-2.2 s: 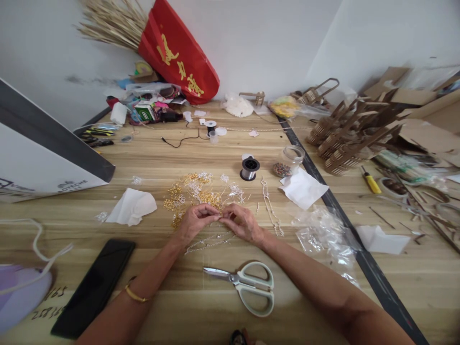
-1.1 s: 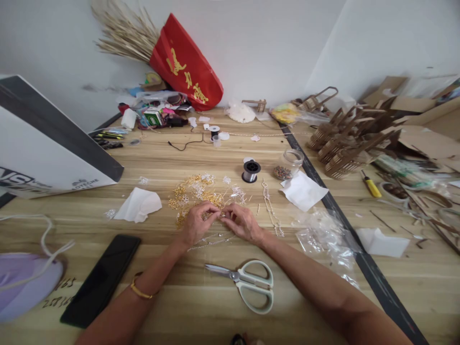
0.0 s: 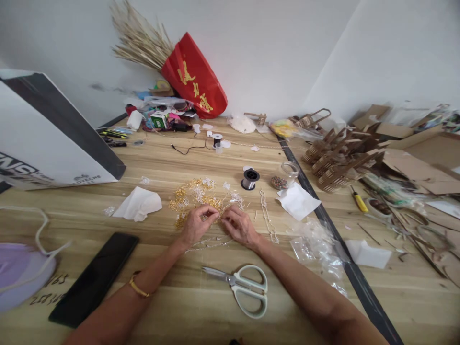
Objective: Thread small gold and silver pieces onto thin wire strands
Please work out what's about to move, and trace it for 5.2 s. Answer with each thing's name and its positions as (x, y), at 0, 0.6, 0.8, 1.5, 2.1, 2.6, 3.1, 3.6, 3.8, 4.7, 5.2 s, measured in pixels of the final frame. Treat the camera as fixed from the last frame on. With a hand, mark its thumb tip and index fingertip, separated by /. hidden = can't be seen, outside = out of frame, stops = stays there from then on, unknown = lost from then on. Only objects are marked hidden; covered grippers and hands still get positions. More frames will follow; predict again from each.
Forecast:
left hand: (219, 214)/(219, 217) (219, 214)/(219, 218) (219, 215)/(219, 218) (218, 214)/(218, 217) (216, 213)/(216, 216) (216, 215)/(216, 217) (214, 213)/(214, 215) (207, 218)/(208, 220) (207, 220)/(207, 222) (210, 217)/(207, 223) (207, 216)/(208, 219)
right hand: (224, 221)/(222, 222) (223, 220)/(221, 220) (223, 219)/(221, 220) (228, 213)/(227, 215) (236, 203)/(236, 206) (243, 198)/(243, 202) (240, 200)/(241, 203) (225, 223)/(223, 224) (221, 230)/(219, 230) (217, 233)/(217, 233) (218, 232)/(217, 231)

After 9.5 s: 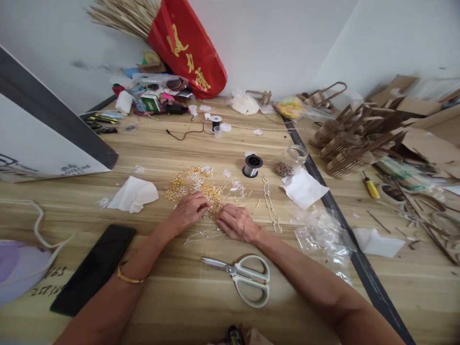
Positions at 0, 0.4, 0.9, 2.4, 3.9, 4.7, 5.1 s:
left hand: (208, 206)/(209, 209) (211, 206)/(213, 207) (210, 205)/(211, 208) (209, 204)/(211, 206) (211, 204)/(210, 204) (211, 202)/(210, 201) (209, 200)/(209, 197)

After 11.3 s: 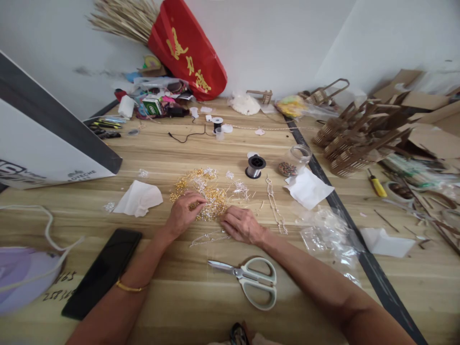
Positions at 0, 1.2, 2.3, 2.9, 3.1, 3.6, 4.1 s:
thin beaded wire strand: (209, 239) (210, 238) (217, 235) stops
left hand: (206, 203)/(208, 204) (203, 209)/(204, 211) (220, 213)/(220, 217) (215, 206)/(218, 208) (219, 205)/(223, 206) (222, 205)/(223, 208) (217, 205)/(219, 208)
right hand: (222, 224)/(221, 224) (226, 218)/(223, 219) (233, 206)/(232, 209) (235, 203)/(233, 205) stops

